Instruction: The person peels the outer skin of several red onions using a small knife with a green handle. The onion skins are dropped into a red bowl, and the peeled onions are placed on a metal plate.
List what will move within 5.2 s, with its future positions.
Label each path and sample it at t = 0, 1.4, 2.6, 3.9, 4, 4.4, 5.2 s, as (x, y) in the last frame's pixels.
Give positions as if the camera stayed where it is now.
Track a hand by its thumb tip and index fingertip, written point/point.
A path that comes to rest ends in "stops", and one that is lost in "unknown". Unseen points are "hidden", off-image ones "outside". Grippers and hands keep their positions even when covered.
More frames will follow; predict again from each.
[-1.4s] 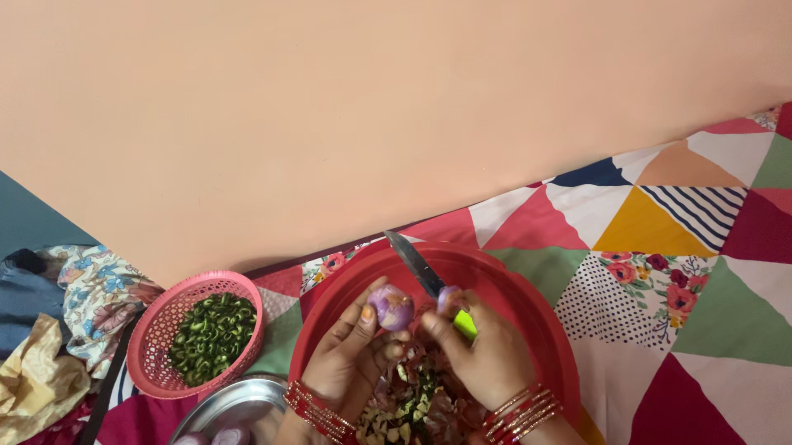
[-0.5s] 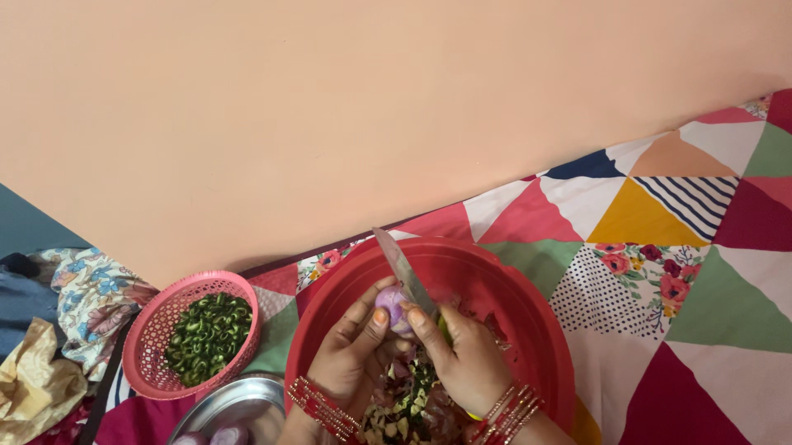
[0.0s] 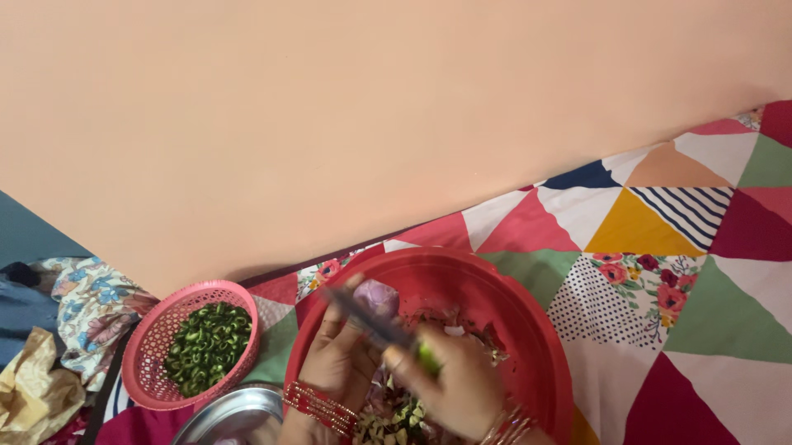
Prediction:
small knife with green handle: (394, 336) (427, 302) (428, 301) (425, 295) (424, 295) (435, 286) (426, 298)
purple, mostly peeled onion: (376, 303) (390, 305) (397, 314) (402, 304) (396, 303) (386, 295) (397, 311)
left hand: (356, 313)/(357, 279) (379, 311)/(379, 297) (374, 323)/(394, 294) (404, 322)/(398, 280) (401, 325)/(389, 273) (385, 312)/(372, 273) (377, 312)/(399, 284)
right hand: (391, 355)/(410, 352) (437, 306)/(416, 323) (398, 346)/(429, 318) (421, 313)/(412, 326) (414, 308)/(418, 328) (429, 306)/(439, 319) (417, 317)/(414, 321)

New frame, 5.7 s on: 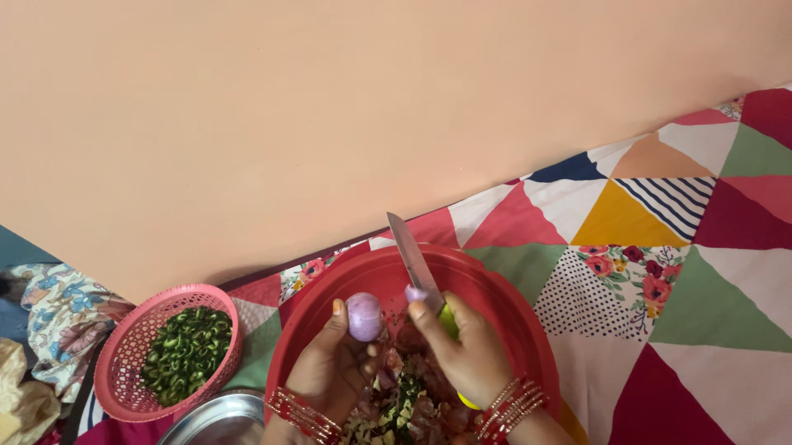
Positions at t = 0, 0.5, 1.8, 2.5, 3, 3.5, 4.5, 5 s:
small knife with green handle: (429, 290) (437, 290) (417, 305) (421, 309) (418, 308) (412, 304) (415, 294) (443, 294)
purple, mostly peeled onion: (364, 316) (388, 323) (392, 322) (383, 314) (385, 319) (384, 308) (383, 305) (374, 306)
left hand: (335, 302)/(375, 324) (387, 331)/(381, 290) (391, 339)/(390, 299) (358, 314)/(376, 311) (375, 333)/(379, 301) (389, 329)/(379, 282) (398, 320)/(374, 287) (356, 330)/(359, 284)
right hand: (417, 310)/(415, 306) (420, 315)/(434, 323) (417, 311)/(421, 343) (402, 332)/(412, 314) (399, 334)/(421, 319) (400, 322)/(420, 329) (410, 313)/(422, 324) (425, 312)/(446, 317)

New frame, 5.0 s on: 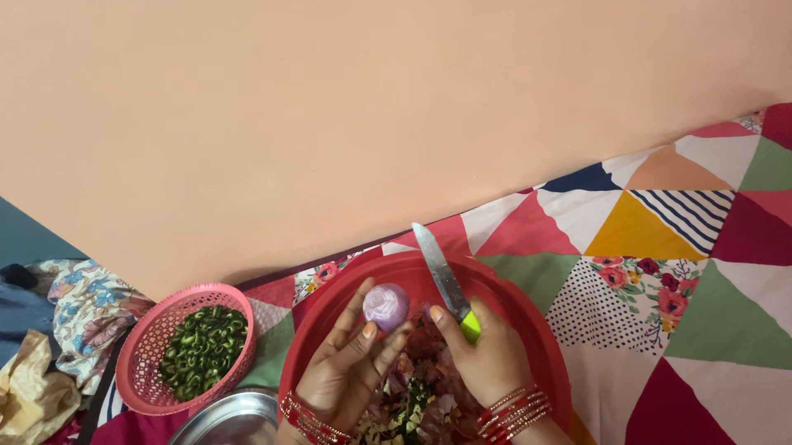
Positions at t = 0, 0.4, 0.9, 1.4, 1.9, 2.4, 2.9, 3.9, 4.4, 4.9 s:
small knife with green handle: (454, 297) (445, 299) (424, 306) (418, 317) (438, 303) (439, 304) (385, 337) (183, 432) outside (231, 433)
purple, mostly peeled onion: (386, 307) (384, 318) (393, 316) (395, 309) (387, 311) (374, 320) (232, 354) outside outside outside
left hand: (369, 329)/(372, 284) (374, 333)/(377, 287) (385, 333)/(388, 293) (398, 330)/(386, 294) (384, 336)/(372, 287) (384, 345)/(368, 300) (232, 379)/(214, 340) outside outside outside
right hand: (437, 314)/(457, 320) (438, 315)/(440, 334) (420, 330)/(427, 327) (421, 324)/(430, 364) (426, 331)/(443, 321) (428, 331)/(440, 320) (395, 387)/(407, 344) outside/(208, 423) outside/(221, 440) outside/(254, 425)

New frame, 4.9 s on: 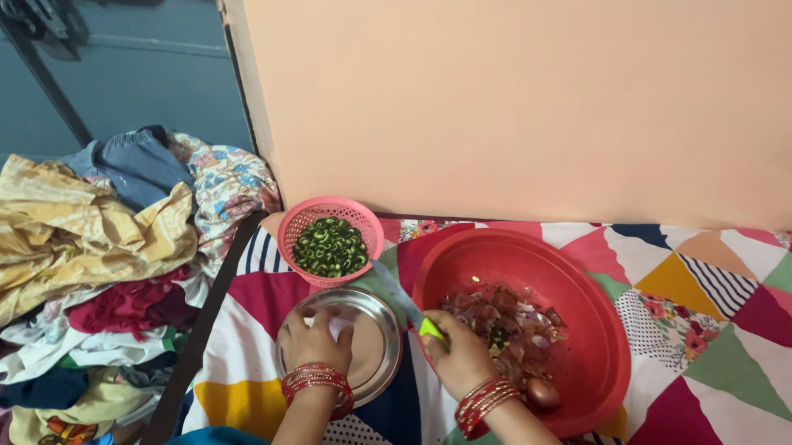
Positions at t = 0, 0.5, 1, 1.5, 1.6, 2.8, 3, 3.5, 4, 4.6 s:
small knife with green handle: (412, 311) (514, 304) (540, 292) (539, 296) (538, 296) (531, 299) (531, 299) (537, 301) (534, 298) (527, 297)
onion with brown skin: (541, 392) (541, 392) (541, 392) (541, 392) (544, 386) (500, 296) (493, 299) (511, 294) (517, 297) (514, 288)
left hand: (348, 330)/(336, 311) (443, 327)/(436, 302) (483, 335)/(485, 306) (527, 381)/(547, 375) (532, 384)/(548, 378) (496, 296)/(490, 284) (485, 295)/(486, 294) (502, 299)/(498, 278) (513, 303)/(511, 284) (516, 305)/(507, 274)
right hand: (425, 334)/(427, 312) (523, 327)/(519, 310) (541, 308)/(536, 301) (542, 312)/(539, 300) (541, 312)/(538, 299) (509, 314)/(513, 300) (515, 314)/(511, 305) (523, 311)/(522, 314) (518, 314)/(527, 319) (523, 301)/(507, 320)

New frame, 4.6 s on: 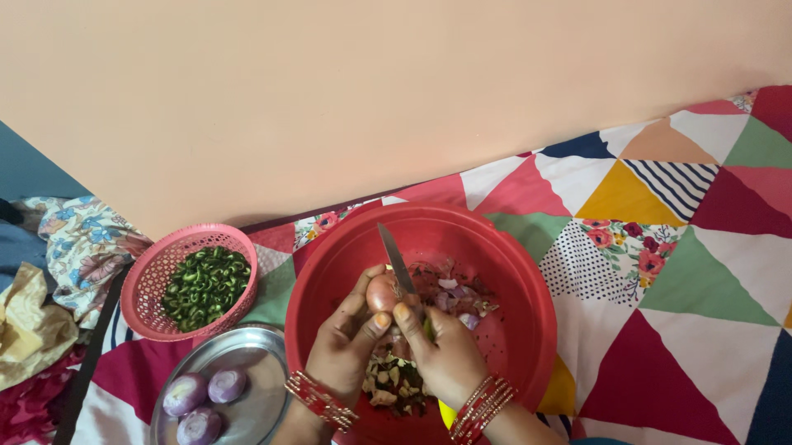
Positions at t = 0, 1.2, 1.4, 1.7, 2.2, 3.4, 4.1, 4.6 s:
small knife with green handle: (411, 297) (414, 298) (412, 295) (417, 295) (414, 294) (424, 284) (412, 290) (385, 331)
onion with brown skin: (384, 294) (393, 286) (388, 294) (393, 296) (394, 293) (355, 283) (389, 294) (367, 281)
left hand: (388, 318)/(382, 272) (398, 313)/(382, 258) (370, 292)/(382, 258) (391, 309)/(396, 272) (399, 311)/(387, 263) (334, 284)/(345, 257) (367, 294)/(387, 272) (351, 285)/(357, 263)
right hand: (398, 309)/(396, 333) (417, 298)/(421, 342) (415, 304)/(400, 325) (407, 318)/(405, 310) (412, 307)/(408, 301) (409, 307)/(427, 288) (415, 297)/(419, 333) (380, 343)/(392, 339)

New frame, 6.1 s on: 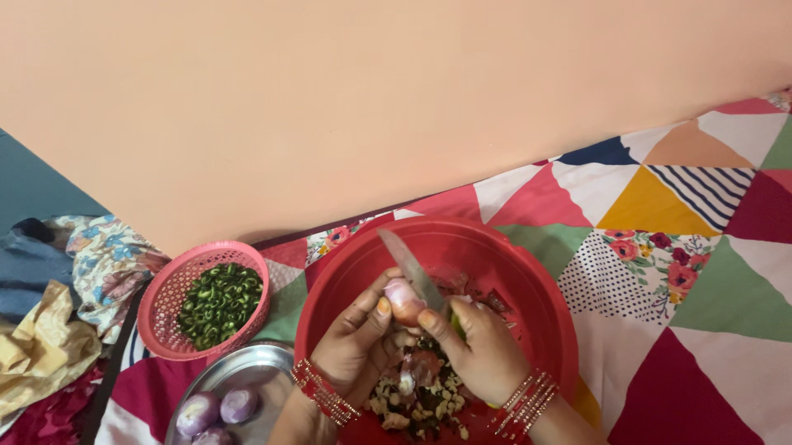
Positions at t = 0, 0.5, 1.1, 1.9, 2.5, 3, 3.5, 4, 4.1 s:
small knife with green handle: (436, 299) (404, 347) (439, 300) (435, 299) (435, 294) (427, 301) (417, 303) (433, 295) (434, 296)
onion with brown skin: (405, 302) (385, 284) (397, 303) (400, 302) (395, 296) (400, 304) (388, 283) (398, 301) (400, 302)
left hand: (385, 305)/(404, 275) (363, 286)/(374, 266) (374, 308)/(395, 277) (382, 304)/(398, 279) (377, 307)/(394, 272) (383, 312)/(399, 274) (360, 290)/(370, 257) (380, 303)/(396, 279) (382, 302)/(399, 278)
right hand: (422, 316)/(431, 319) (391, 362)/(407, 348) (427, 314)/(434, 317) (422, 308)/(424, 319) (423, 313)/(436, 307) (417, 312)/(411, 315) (413, 323)/(435, 327) (422, 311)/(437, 311) (421, 311)/(434, 309)

